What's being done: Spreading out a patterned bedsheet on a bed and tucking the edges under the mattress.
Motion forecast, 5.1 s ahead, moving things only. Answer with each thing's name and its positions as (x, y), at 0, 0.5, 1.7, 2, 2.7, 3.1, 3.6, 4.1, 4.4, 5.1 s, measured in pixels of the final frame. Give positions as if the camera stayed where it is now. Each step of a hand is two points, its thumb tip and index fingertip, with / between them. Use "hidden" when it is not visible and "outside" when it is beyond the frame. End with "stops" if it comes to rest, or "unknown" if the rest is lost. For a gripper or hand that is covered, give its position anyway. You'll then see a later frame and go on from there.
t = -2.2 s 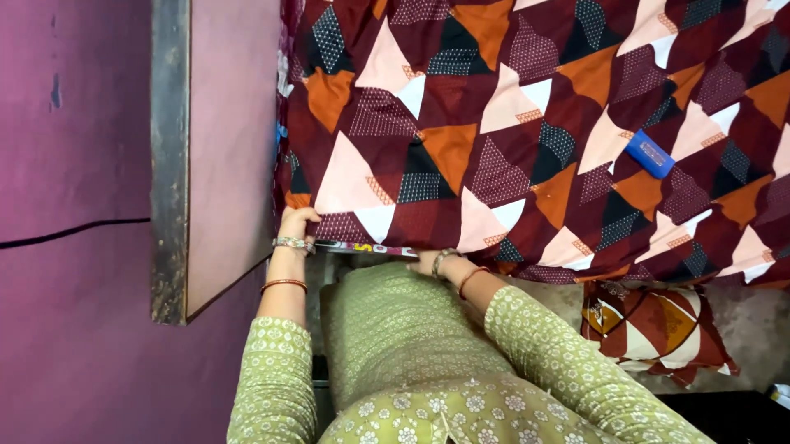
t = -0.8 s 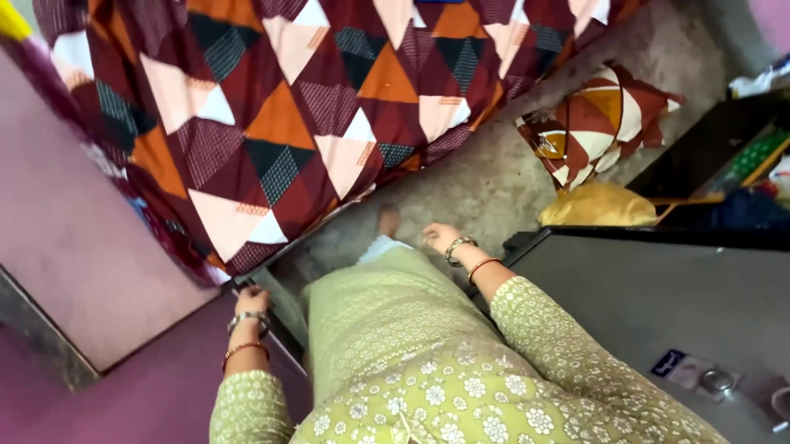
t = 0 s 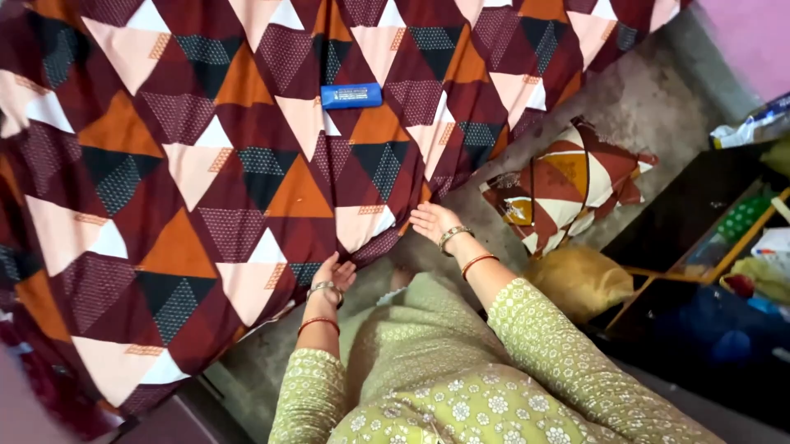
maroon triangle-patterned bedsheet: (272, 148) (297, 143) (318, 61) (318, 61) (318, 61) (318, 61) (318, 61) (318, 61) outside outside
left hand: (339, 243)/(347, 252) (322, 218)/(324, 213) (344, 291)/(322, 288) (361, 299)/(348, 290) (408, 203)/(396, 203) (546, 115)/(527, 101) (604, 86)/(585, 58) outside/(674, 3) outside outside
right hand: (426, 201)/(415, 204) (416, 168)/(391, 184) (497, 183)/(490, 187) (511, 224)/(505, 224) (569, 225)/(564, 225) (682, 172)/(674, 173) (783, 58)/(769, 57) outside outside outside

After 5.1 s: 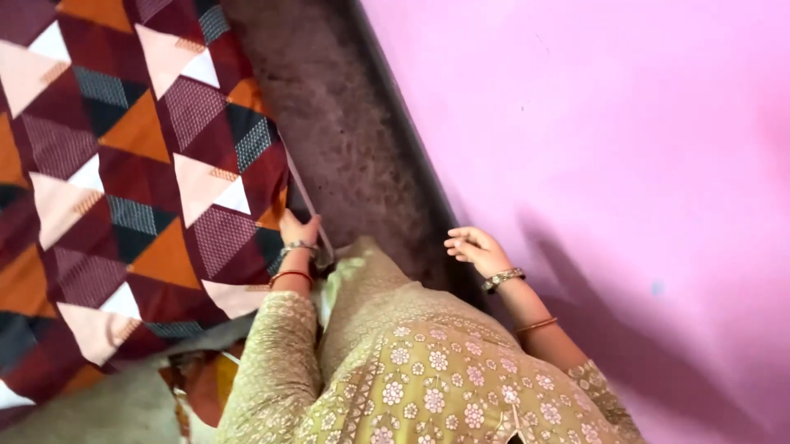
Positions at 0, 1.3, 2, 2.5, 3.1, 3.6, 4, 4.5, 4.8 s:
maroon triangle-patterned bedsheet: (130, 185) outside outside outside (31, 39) (24, 36) (30, 51) (64, 71) (66, 75)
left hand: (320, 210)/(285, 203) (257, 153)/(253, 149) (251, 167)/(233, 178) (286, 166)/(286, 168) (277, 253)/(289, 256) (286, 267)/(283, 264) (319, 243)/(319, 245) (347, 235)/(350, 235) (348, 226)/(350, 226)
right hand: (457, 242)/(450, 233) (269, 95)/(264, 101) outside outside outside outside outside outside outside

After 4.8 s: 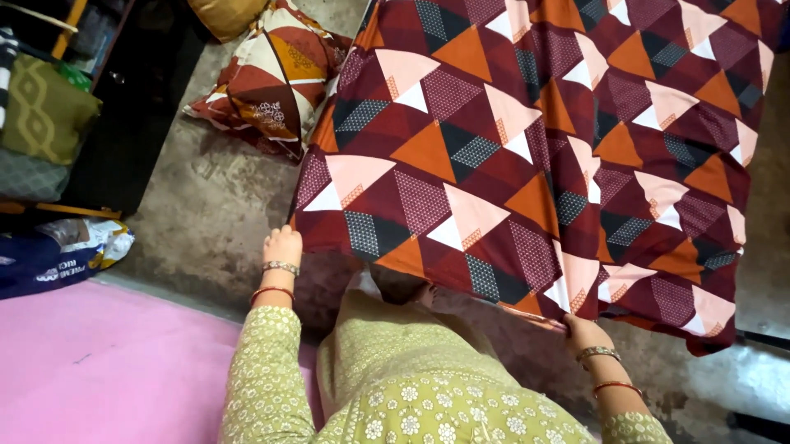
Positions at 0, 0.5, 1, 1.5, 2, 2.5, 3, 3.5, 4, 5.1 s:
maroon triangle-patterned bedsheet: (531, 154) (520, 154) (512, 129) (504, 106) (505, 96) (500, 101) (525, 126) (533, 141) (498, 150) (498, 150)
left hand: (294, 236)/(293, 239) (298, 216)/(298, 215) (347, 186)/(315, 160) (348, 183)/(323, 175) (386, 192)/(359, 170) (347, 182)/(360, 184) (343, 177)/(355, 197) (367, 228)/(348, 236) (418, 278)/(405, 273) (730, 391)/(729, 380)
right hand: (566, 329)/(564, 324) (544, 304)/(543, 306) (438, 235)/(433, 235) (367, 164)/(343, 149) (380, 153)/(364, 150) (335, 174)/(319, 152) (445, 241)/(434, 230) (523, 313)/(516, 301) (551, 349)/(546, 334) outside

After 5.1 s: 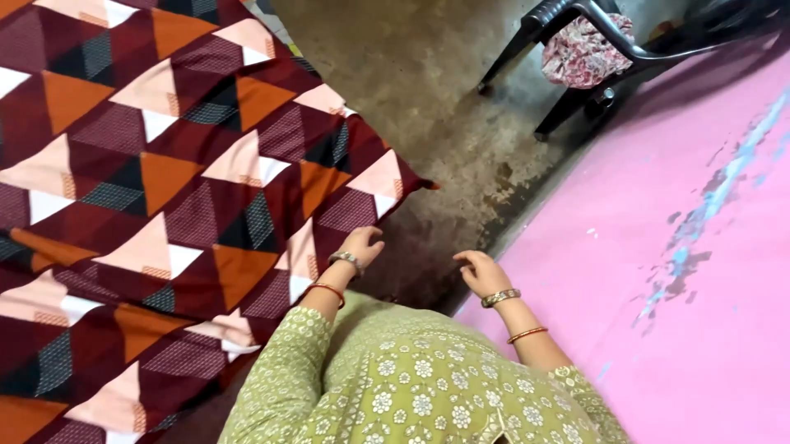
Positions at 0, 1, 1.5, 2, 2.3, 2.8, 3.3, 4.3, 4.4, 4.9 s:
maroon triangle-patterned bedsheet: (173, 203) (205, 102) (231, 113) (328, 53) (293, 48) (235, 40) (139, 292) stops
left hand: (385, 242)/(382, 230) (413, 139)/(403, 141) (420, 111)/(418, 114) (475, 78)/(472, 82) (477, 78)/(468, 85) (384, 32)/(376, 37) outside outside outside outside
right hand: (461, 268)/(455, 257) (504, 88)/(495, 84) (477, 17)/(466, 19) outside outside outside outside outside outside outside

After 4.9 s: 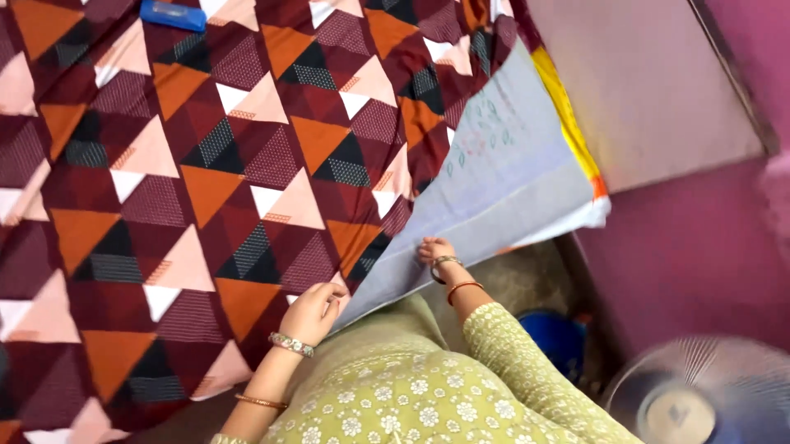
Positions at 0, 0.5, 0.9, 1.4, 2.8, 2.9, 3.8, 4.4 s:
maroon triangle-patterned bedsheet: (222, 185) (253, 174) (243, 195) (273, 223) (343, 128) (349, 121) (322, 96) (316, 111)
left hand: (337, 302)/(341, 294) (379, 305)/(377, 294) (401, 301)/(403, 290) (450, 287)/(453, 274) (474, 177)/(467, 167) (470, 164)/(470, 148) (493, 167)/(497, 144) (492, 173)/(499, 151)
right hand: (422, 245)/(423, 238) (401, 193)/(403, 194) (415, 203)/(416, 207) (469, 252)/(466, 260) (480, 154)/(479, 154) (483, 153)/(478, 152) (425, 46)/(403, 40) (430, 47)/(402, 44)

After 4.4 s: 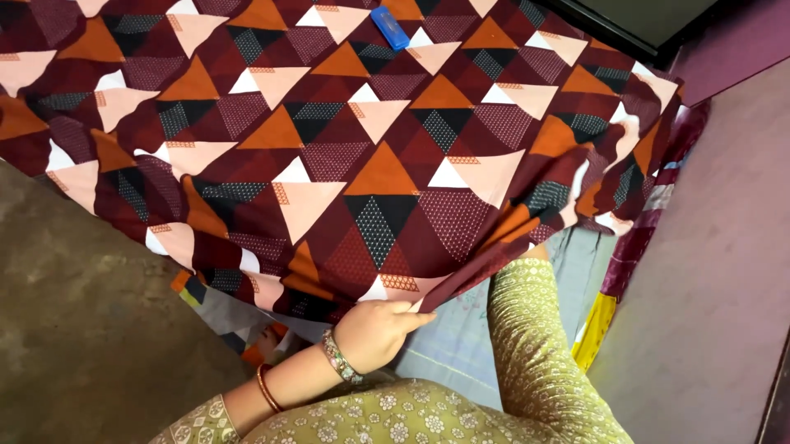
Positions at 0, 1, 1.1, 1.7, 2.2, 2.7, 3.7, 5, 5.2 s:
maroon triangle-patterned bedsheet: (358, 148) (345, 145) (340, 156) (585, 118) outside (502, 286) (361, 273) (321, 220) (295, 209)
left hand: (403, 325)/(431, 316) (412, 316)/(442, 325) (410, 323)/(447, 329) outside outside (262, 294)/(269, 298) outside outside outside
right hand: (489, 198)/(475, 178) outside outside unknown

